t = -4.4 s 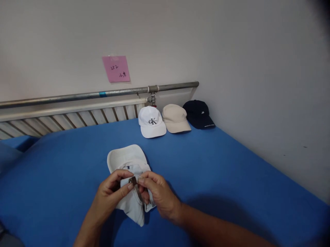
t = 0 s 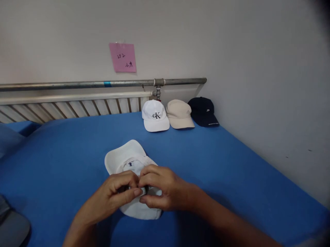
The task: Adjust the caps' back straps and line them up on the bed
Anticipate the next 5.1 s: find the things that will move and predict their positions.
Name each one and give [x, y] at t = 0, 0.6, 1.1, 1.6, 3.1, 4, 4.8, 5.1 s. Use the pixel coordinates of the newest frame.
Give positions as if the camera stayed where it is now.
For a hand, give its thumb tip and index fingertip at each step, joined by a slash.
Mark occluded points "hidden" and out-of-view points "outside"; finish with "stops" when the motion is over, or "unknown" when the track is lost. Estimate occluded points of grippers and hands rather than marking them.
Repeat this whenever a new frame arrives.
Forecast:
left hand: [140, 188]/[131, 197] [135, 186]/[124, 198] [128, 172]/[127, 181] [141, 190]/[139, 196] [134, 186]/[136, 189] [137, 184]/[146, 184] [141, 173]/[136, 168] [144, 174]/[137, 170]
right hand: [142, 203]/[140, 193] [144, 191]/[141, 188] [148, 186]/[144, 181] [144, 201]/[144, 191] [144, 183]/[137, 175] [145, 189]/[144, 191] [146, 178]/[145, 178] [150, 177]/[149, 182]

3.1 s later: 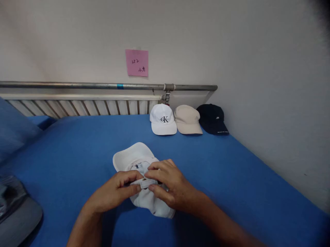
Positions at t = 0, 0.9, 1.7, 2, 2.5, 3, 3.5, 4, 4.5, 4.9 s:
left hand: [142, 186]/[143, 189] [145, 185]/[153, 186] [149, 174]/[144, 169] [152, 175]/[145, 171] [154, 177]/[149, 171] [152, 174]/[147, 170] [152, 174]/[146, 170] [151, 177]/[147, 173] [153, 177]/[155, 178] [158, 189]/[151, 193]
right hand: [152, 184]/[146, 176] [153, 190]/[152, 192] [154, 179]/[153, 180] [158, 179]/[156, 184] [159, 179]/[160, 186] [155, 178]/[156, 180] [158, 177]/[157, 172] [157, 181]/[155, 176] [164, 176]/[162, 175] [159, 187]/[157, 184]

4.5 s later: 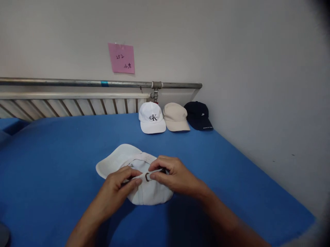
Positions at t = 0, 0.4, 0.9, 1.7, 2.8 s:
white cap with navy polo logo: [136, 174] [137, 180] [139, 188] [166, 220] [150, 223]
left hand: [140, 178]/[143, 178] [146, 190]/[139, 194] [135, 186]/[130, 192] [180, 220]/[162, 238] [103, 195]/[101, 188]
right hand: [152, 175]/[150, 174] [147, 187]/[144, 184] [160, 167]/[160, 164] [174, 166]/[173, 167] [163, 185]/[164, 188]

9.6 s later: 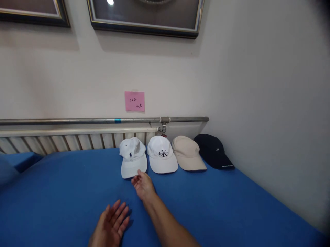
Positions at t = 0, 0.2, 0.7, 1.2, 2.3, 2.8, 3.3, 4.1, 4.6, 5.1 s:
left hand: [113, 206]/[120, 200] [115, 206]/[120, 200] [115, 206]/[120, 201] [114, 205]/[119, 202] [117, 206]/[120, 204] outside unknown
right hand: [137, 169]/[141, 172] [140, 170]/[142, 172] [139, 173]/[143, 174] [140, 183]/[144, 179] [130, 204]/[126, 202] [134, 236]/[131, 234] outside outside unknown

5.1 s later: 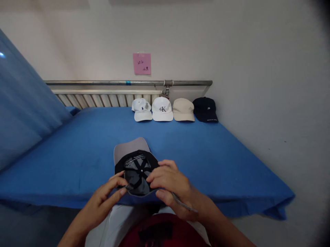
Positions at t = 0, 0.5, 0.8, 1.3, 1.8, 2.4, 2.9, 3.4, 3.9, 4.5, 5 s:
left hand: [127, 193]/[129, 189] [129, 177]/[129, 179] [131, 178]/[131, 178] [131, 174]/[133, 174] [134, 174]/[136, 174] [134, 175]/[134, 173] [135, 176]/[135, 175] [134, 176]/[134, 175] [134, 177]/[133, 174] [134, 176]/[135, 173] [133, 181]/[134, 174]
right hand: [162, 195]/[153, 196] [151, 162]/[148, 162] [144, 169]/[143, 176] [142, 171]/[143, 171] [140, 176]/[140, 175] [139, 176]/[140, 174] [139, 177]/[140, 174] [140, 179]/[138, 172] [143, 179]/[141, 172] [138, 177]/[131, 168] [139, 175]/[140, 172]

